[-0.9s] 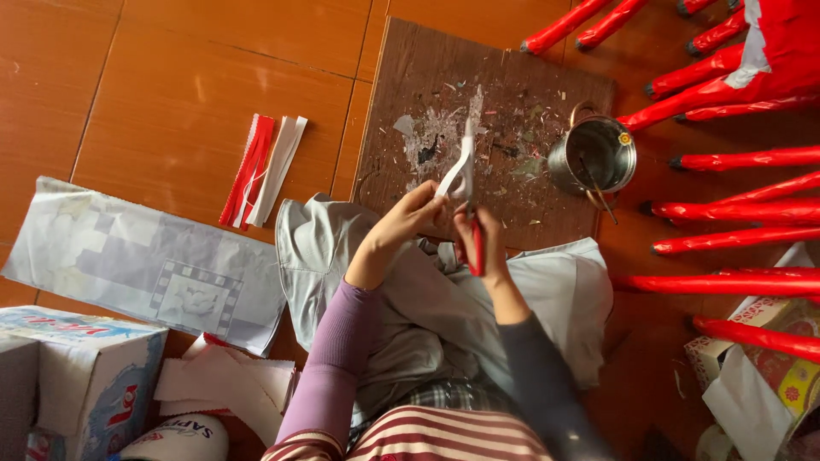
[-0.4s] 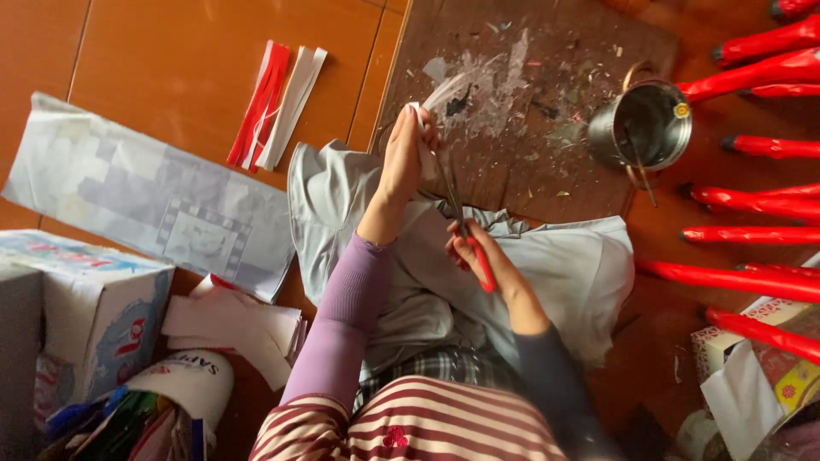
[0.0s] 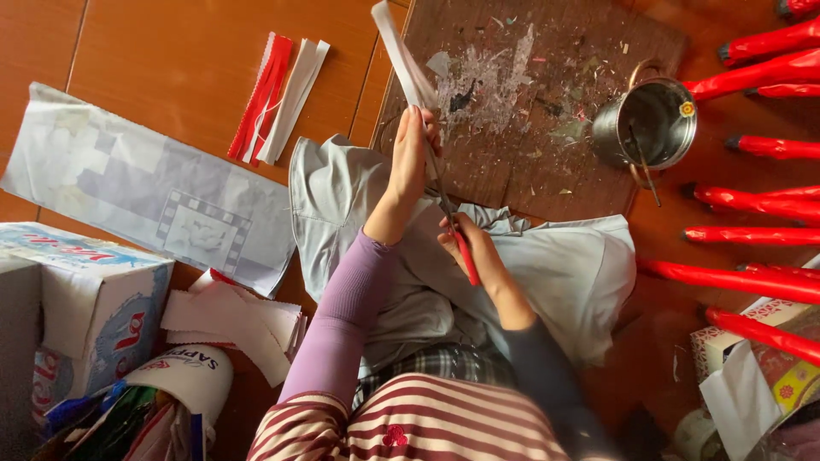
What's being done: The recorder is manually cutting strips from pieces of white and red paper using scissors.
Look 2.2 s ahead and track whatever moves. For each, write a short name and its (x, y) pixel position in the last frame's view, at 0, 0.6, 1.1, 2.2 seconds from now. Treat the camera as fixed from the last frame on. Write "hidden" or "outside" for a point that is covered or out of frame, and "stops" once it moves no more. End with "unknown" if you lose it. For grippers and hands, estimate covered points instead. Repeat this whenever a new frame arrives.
white paper strip: (414, 85) (413, 101) (414, 120) (444, 166)

